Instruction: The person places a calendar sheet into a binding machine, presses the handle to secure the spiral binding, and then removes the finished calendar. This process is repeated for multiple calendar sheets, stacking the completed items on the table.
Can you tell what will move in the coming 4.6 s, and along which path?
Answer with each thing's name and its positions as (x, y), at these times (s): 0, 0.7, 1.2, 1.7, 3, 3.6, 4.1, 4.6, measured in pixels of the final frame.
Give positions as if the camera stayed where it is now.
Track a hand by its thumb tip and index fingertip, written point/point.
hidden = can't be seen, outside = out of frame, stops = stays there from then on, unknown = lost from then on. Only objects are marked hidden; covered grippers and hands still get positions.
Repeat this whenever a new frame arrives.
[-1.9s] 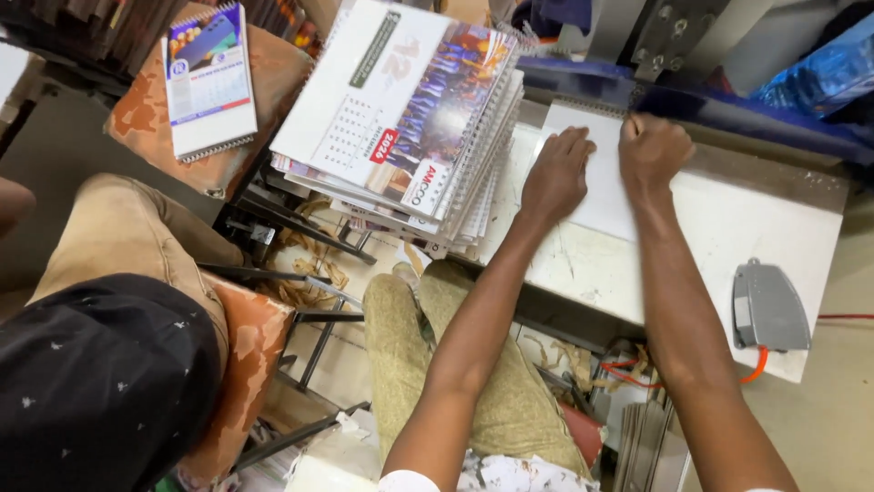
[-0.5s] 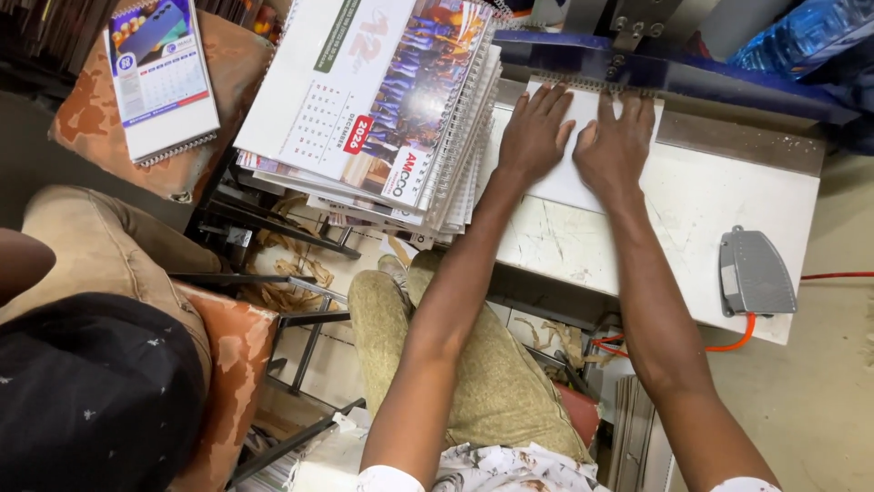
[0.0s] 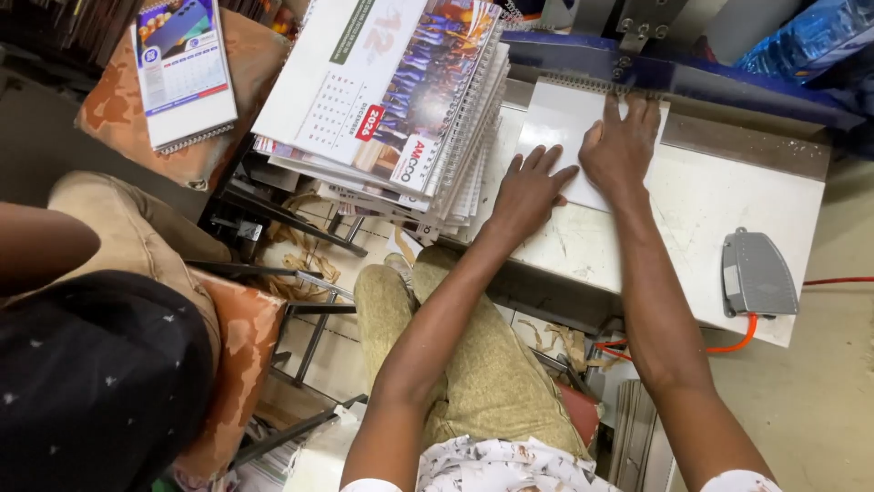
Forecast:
spiral-bound desk calendar: (587, 145) (590, 143) (593, 149) (619, 213) (471, 399) stops
spiral-bound desk calendar: (378, 85) (378, 85) (378, 85) (378, 85) (378, 85) (410, 147) (607, 210) (598, 243)
left hand: (558, 198)/(574, 165) (561, 197)/(574, 171) (563, 198)/(571, 170) (601, 197)/(587, 203) (442, 209)/(431, 202) (413, 283)/(415, 298) (555, 303)/(546, 340) (539, 183)/(572, 178)
right hand: (597, 124)/(614, 96) (732, 233)/(796, 209) (769, 236)/(783, 228) (635, 290)/(685, 260) (487, 346)/(500, 341) (490, 187)/(484, 196) (705, 286)/(708, 290) (670, 191)/(668, 192)

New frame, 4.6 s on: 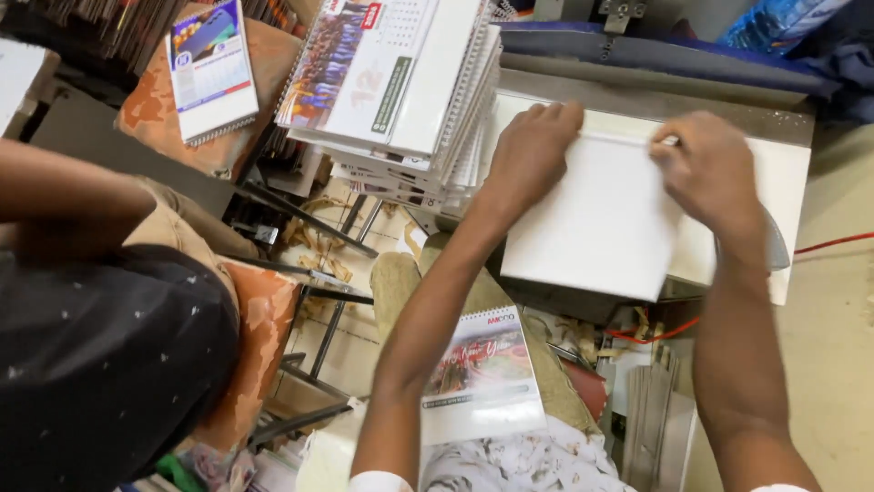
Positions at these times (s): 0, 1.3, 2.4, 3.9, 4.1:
spiral-bound desk calendar: (595, 212) (582, 127) (578, 123) stops
left hand: (533, 148)/(562, 140) (565, 116)/(569, 77) (559, 109)/(562, 87) (556, 173)/(559, 144) (536, 170)/(563, 141)
right hand: (656, 149)/(655, 151) (591, 105)/(611, 81) (576, 100)/(598, 74) (727, 204)/(748, 197) (746, 208)/(735, 207)

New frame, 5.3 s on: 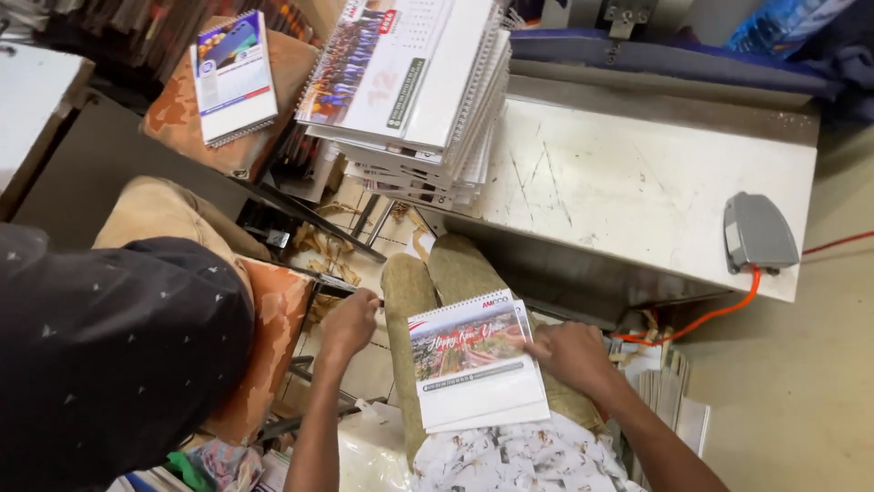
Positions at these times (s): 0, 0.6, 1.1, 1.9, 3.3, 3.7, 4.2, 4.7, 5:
spiral-bound desk calendar: (399, 66) (399, 66) (399, 66) (399, 66) (463, 68) (464, 67) (481, 25) (700, 130) (654, 175)
left hand: (377, 308)/(382, 304) (438, 278)/(434, 273) (443, 280)/(442, 276) (371, 187)/(376, 188) (405, 187)/(416, 159) (419, 162)/(403, 151) (386, 167)/(382, 170) (589, 146)/(613, 114) (585, 160)/(604, 152)
right hand: (522, 345)/(539, 355) (712, 214)/(744, 207) (718, 212)/(754, 211) (721, 201)/(763, 215) (455, 158)/(438, 126) (453, 139)/(445, 118) (465, 44)/(449, 39) (812, 166)/(789, 116) (720, 167)/(744, 147)

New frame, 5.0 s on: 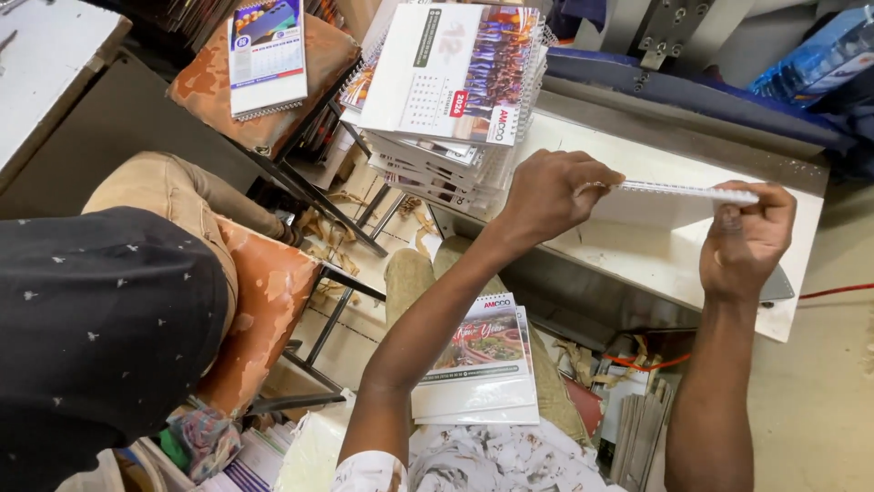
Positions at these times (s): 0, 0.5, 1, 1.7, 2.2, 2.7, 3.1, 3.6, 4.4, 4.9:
spiral-bound desk calendar: (665, 205) (644, 218) (623, 227) (604, 157) (604, 151) (605, 148) (600, 146) (605, 146) (604, 147) (680, 211)
left hand: (603, 183)/(622, 177) (603, 195)/(606, 194) (592, 169)/(614, 166) (584, 148)/(611, 128) (597, 115)/(594, 94) (589, 160)/(589, 127) (587, 193)/(595, 172) (585, 190)/(592, 170) (570, 189)/(590, 168) (614, 168)/(613, 158)
right hand: (730, 205)/(753, 188) (682, 207)/(689, 210) (694, 187)/(692, 188) (649, 115)/(642, 132) (615, 121)/(632, 105) (612, 124)/(622, 105) (611, 124)/(621, 107) (743, 222)/(758, 215) (749, 240)/(751, 229) (639, 270)/(658, 240)

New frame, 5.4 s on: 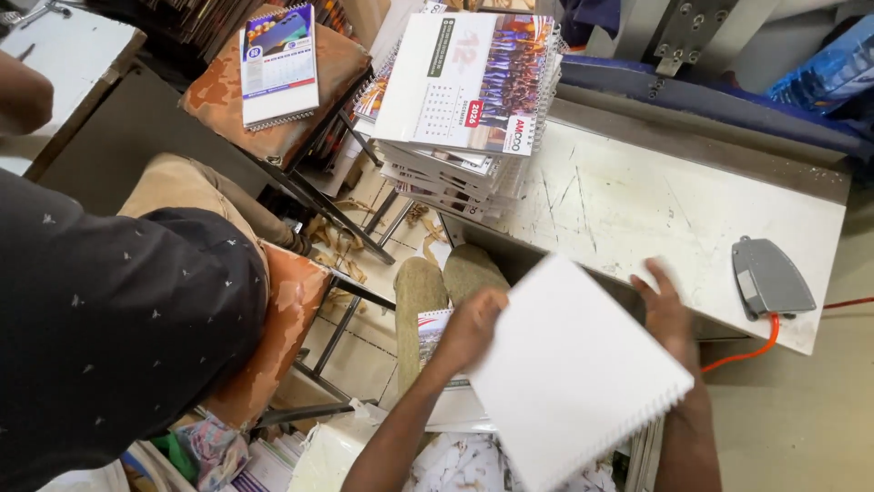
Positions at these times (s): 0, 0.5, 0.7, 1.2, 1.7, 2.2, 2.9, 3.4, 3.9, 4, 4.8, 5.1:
spiral-bound desk calendar: (574, 372) (487, 367) (489, 368) (500, 367) stops
spiral-bound desk calendar: (464, 83) (464, 83) (464, 83) (609, 147) (659, 209) (646, 216) (626, 162) stops
left hand: (501, 304)/(510, 315) (438, 240)/(436, 225) (510, 179)/(537, 141) (624, 219)/(653, 211) (626, 179)/(629, 171) (617, 149)/(619, 147) (596, 152)/(621, 123) (616, 138)/(616, 109) (613, 132)/(611, 106) (612, 131)/(609, 105) (609, 206)/(617, 176) (603, 206)/(612, 174)
right hand: (633, 346)/(638, 306) (538, 371)/(573, 391) (543, 366)/(569, 374) (718, 236)/(732, 164) (703, 191)/(716, 194) (703, 177)/(710, 178) (660, 111)/(660, 116) (641, 139)/(659, 121) (636, 141)/(655, 119) (636, 139)/(659, 118) (634, 195)/(645, 178) (762, 240)/(770, 232)

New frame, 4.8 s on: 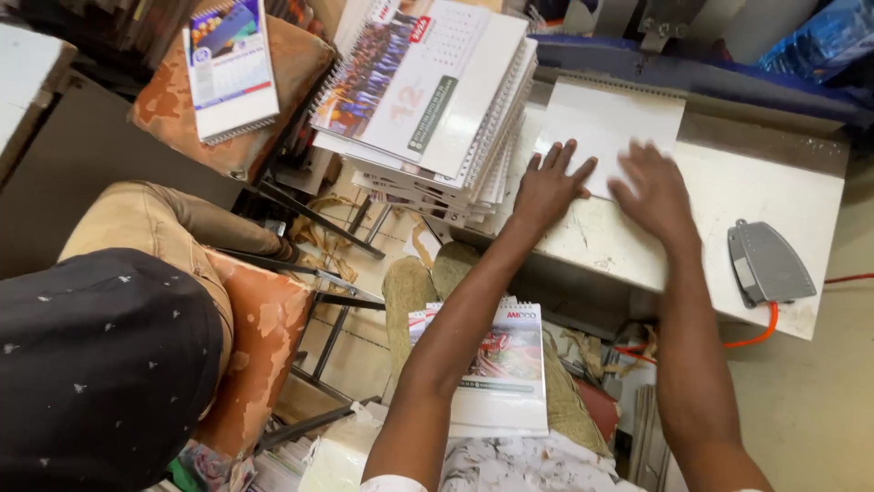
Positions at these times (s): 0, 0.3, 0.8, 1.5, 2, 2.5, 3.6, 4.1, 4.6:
spiral-bound desk calendar: (609, 139) (609, 145) (608, 146) (663, 167) (542, 322) (569, 367) (473, 359) stops
spiral-bound desk calendar: (419, 82) (419, 82) (419, 82) (419, 82) (419, 82) (419, 82) (428, 85) (436, 80) (712, 148)
left hand: (590, 193)/(596, 161) (584, 193)/(591, 159) (584, 191)/(590, 157) (565, 152)/(562, 154) (453, 289)/(463, 300) (509, 342)/(521, 309) (314, 126)/(294, 116) (381, 115)/(363, 121) (682, 255)/(684, 252)
right hand: (615, 182)/(625, 162) (749, 221)/(756, 211) (753, 221)/(757, 219) (694, 250)/(736, 226) (598, 328)/(590, 256) (646, 313)/(625, 303) (499, 265)/(503, 226) (463, 203)/(476, 146) (745, 191)/(780, 169)

